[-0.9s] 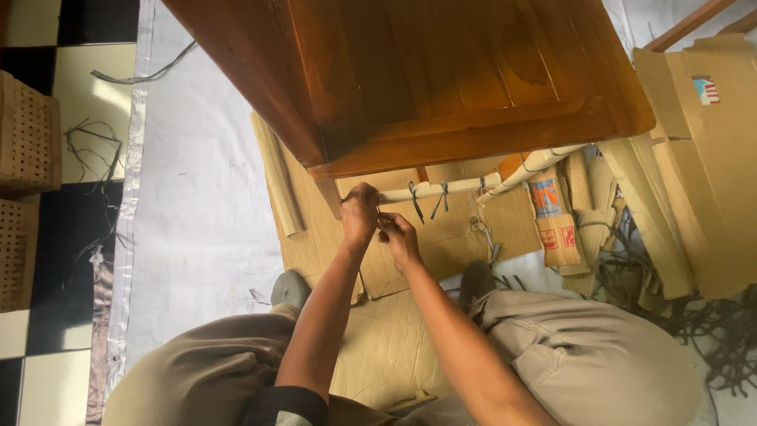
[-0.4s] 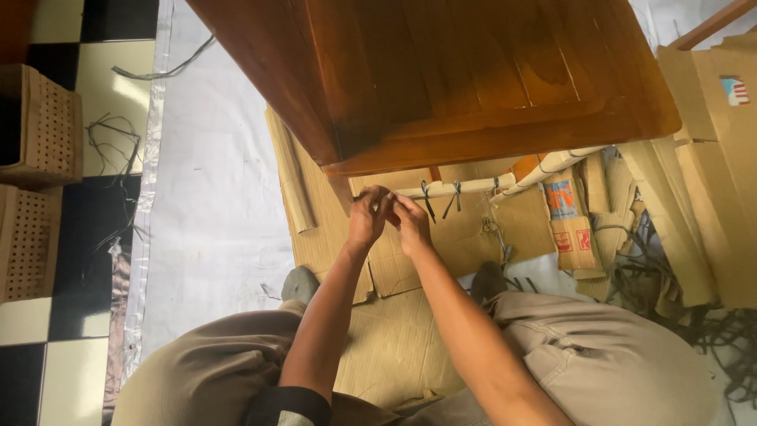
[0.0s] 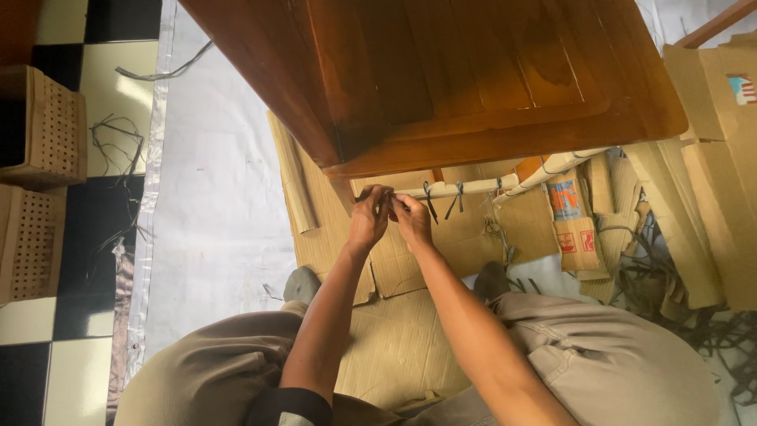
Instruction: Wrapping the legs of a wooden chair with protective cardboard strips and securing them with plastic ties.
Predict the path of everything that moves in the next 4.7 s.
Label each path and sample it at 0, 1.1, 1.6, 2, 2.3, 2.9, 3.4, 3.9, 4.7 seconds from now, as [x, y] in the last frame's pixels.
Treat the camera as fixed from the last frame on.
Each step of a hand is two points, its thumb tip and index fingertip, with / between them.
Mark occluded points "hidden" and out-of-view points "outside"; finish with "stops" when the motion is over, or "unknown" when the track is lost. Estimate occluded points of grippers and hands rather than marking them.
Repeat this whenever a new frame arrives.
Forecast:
black plastic tie: [388, 199] [386, 194] [390, 196] [393, 197] [390, 200] [389, 204] [389, 211] stops
right hand: [390, 198]/[388, 196] [390, 203]/[389, 198] [388, 205]/[389, 202] [392, 202]/[391, 198] [390, 202]/[391, 198] [389, 209]/[390, 209] [387, 220]/[389, 219] [390, 223]/[392, 226] [391, 226]/[392, 232]

